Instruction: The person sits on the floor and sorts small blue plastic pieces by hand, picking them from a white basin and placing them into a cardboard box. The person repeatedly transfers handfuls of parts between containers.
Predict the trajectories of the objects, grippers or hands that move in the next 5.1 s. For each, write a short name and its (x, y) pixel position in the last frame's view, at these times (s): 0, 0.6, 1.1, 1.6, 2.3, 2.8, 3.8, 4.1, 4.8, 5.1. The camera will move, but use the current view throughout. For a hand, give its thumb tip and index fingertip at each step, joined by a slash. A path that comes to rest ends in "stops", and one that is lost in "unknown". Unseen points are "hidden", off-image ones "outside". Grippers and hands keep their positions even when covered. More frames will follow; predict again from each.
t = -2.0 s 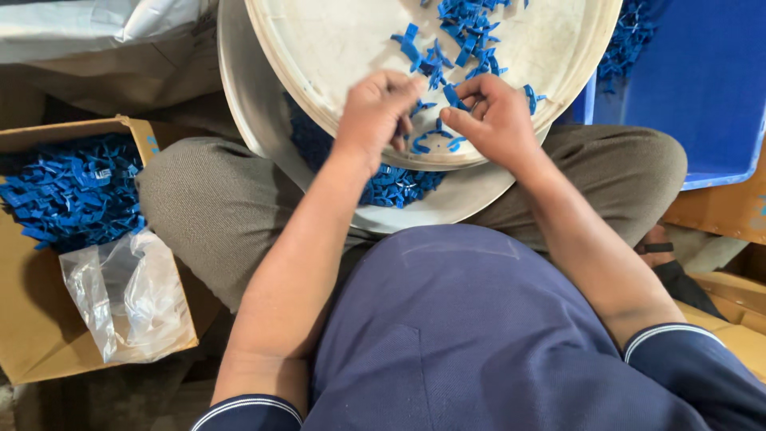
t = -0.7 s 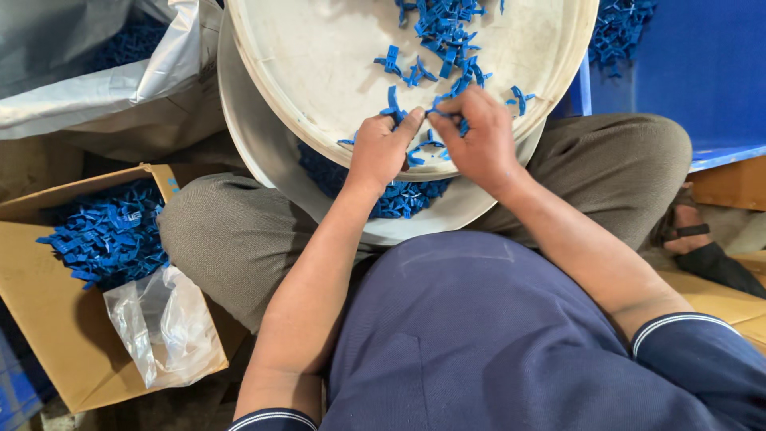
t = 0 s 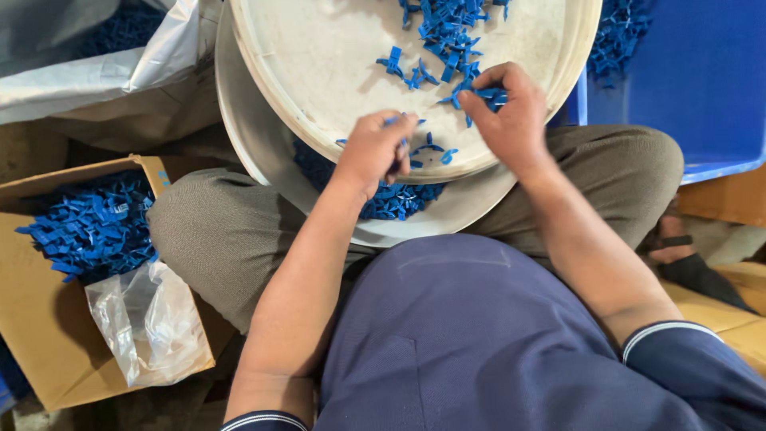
handful of blue plastic pieces: (395, 139) (369, 137) (365, 135) (347, 123) (319, 103) (331, 115) (327, 151) (326, 158) (318, 103) (347, 127)
left hand: (413, 118)/(414, 133) (372, 92)/(376, 94) (368, 80)/(372, 90) (405, 95)/(398, 111) (306, 69)/(308, 61) (329, 82)/(324, 68) (384, 105)/(377, 120) (327, 128)/(331, 139) (301, 68)/(305, 73) (352, 87)/(345, 77)
right hand: (454, 101)/(470, 90) (387, 73)/(393, 62) (394, 79)/(405, 66) (404, 55)/(412, 62) (376, 151)/(376, 142) (461, 72)/(483, 47) (397, 117)/(387, 103) (376, 136)/(370, 130) (441, 78)/(449, 65) (427, 76)/(433, 62)

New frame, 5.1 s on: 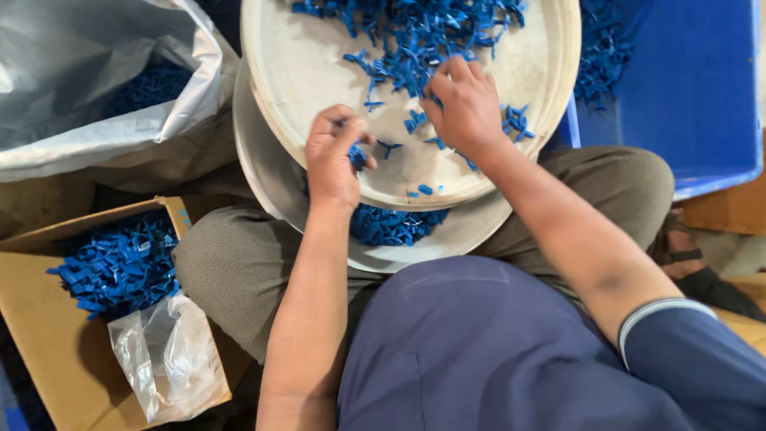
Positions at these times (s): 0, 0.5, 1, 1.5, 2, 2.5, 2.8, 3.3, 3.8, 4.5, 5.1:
handful of blue plastic pieces: (357, 156) (383, 134) (359, 133) (330, 132) (323, 140) (364, 153) (367, 136) (363, 139) (358, 141) (380, 132) (343, 144)
left hand: (360, 120)/(353, 111) (402, 133)/(401, 134) (409, 150)/(408, 150) (315, 102)/(319, 102) (311, 109)/(305, 111) (369, 120)/(367, 115) (387, 115)/(393, 127) (413, 160)/(408, 157) (350, 107)/(351, 117) (393, 116)/(398, 124) (332, 113)/(330, 105)
right hand: (428, 104)/(433, 91) (409, 151)/(409, 148) (419, 144)/(426, 130) (409, 136)/(407, 115) (412, 185)/(406, 170) (423, 111)/(428, 97) (396, 145)/(394, 133) (407, 148)/(404, 130) (409, 128)/(413, 116) (405, 128)/(401, 123) (379, 148)/(369, 113)

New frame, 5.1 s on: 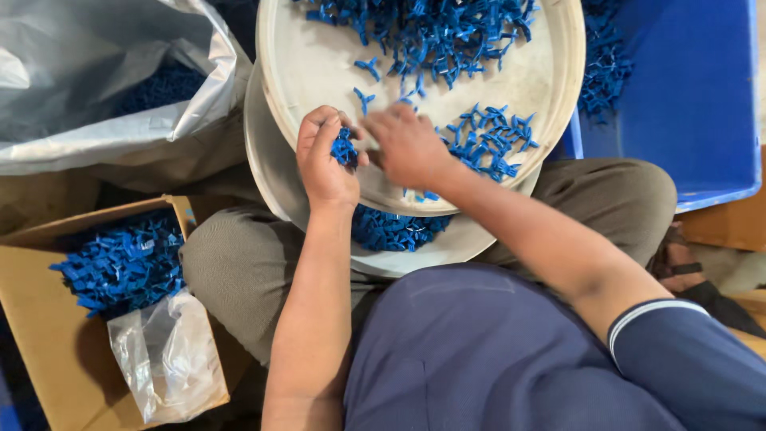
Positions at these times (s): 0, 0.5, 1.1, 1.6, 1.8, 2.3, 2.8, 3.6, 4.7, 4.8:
handful of blue plastic pieces: (343, 148) (344, 145) (371, 129) (357, 148) (352, 141) (375, 155) (360, 148) (355, 140) (363, 144) (360, 150)
left hand: (335, 117)/(333, 110) (337, 108)/(335, 109) (392, 112)/(396, 129) (338, 112)/(346, 122) (339, 116)/(342, 116) (386, 121)/(387, 124) (360, 115)/(363, 113) (381, 121)/(376, 119) (376, 120)/(376, 130) (365, 115)/(365, 125)
right hand: (377, 155)/(370, 121) (415, 109)/(407, 103) (403, 121)/(402, 117) (402, 103)/(403, 75) (393, 109)/(395, 74) (438, 155)/(432, 143) (428, 159)/(427, 147) (419, 114)/(413, 107) (418, 147)/(421, 134) (442, 139)/(442, 122)

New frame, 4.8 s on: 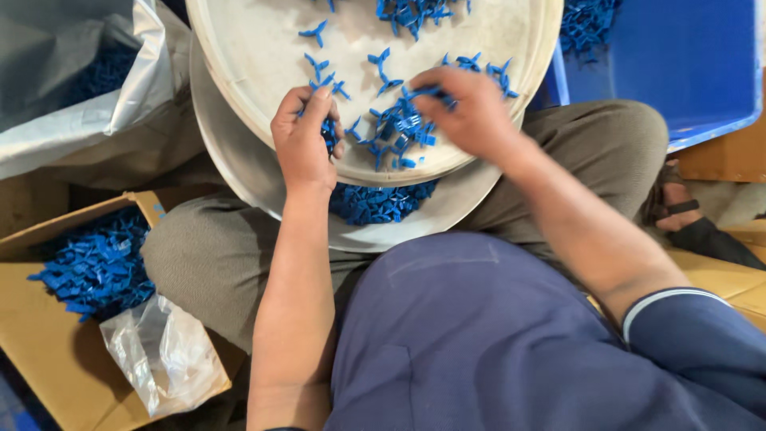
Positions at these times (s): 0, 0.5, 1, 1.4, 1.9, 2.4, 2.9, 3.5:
handful of blue plastic pieces: (327, 132) (251, 126) outside hidden hidden hidden hidden hidden
small heap of blue plastic pieces: (425, 114) (425, 114) (425, 114) (450, 101) (431, 102) (426, 104) (412, 105) (395, 133)
three-pronged blue plastic piece: (339, 89) (339, 89) (339, 89) (339, 89) (245, 59) (96, 11) hidden hidden
left hand: (325, 93)/(328, 103) (227, 84)/(224, 98) outside (296, 27)/outside (316, 86)/(311, 82) (120, 9)/outside (372, 99)/(343, 54) (378, 100)/(375, 90)
right hand: (414, 108)/(412, 89) (489, 66)/(494, 52) (468, 85)/(482, 48) (459, 133)/(461, 43) (440, 126)/(439, 56) (439, 134)/(442, 47) (425, 140)/(420, 57) (390, 147)/(392, 109)

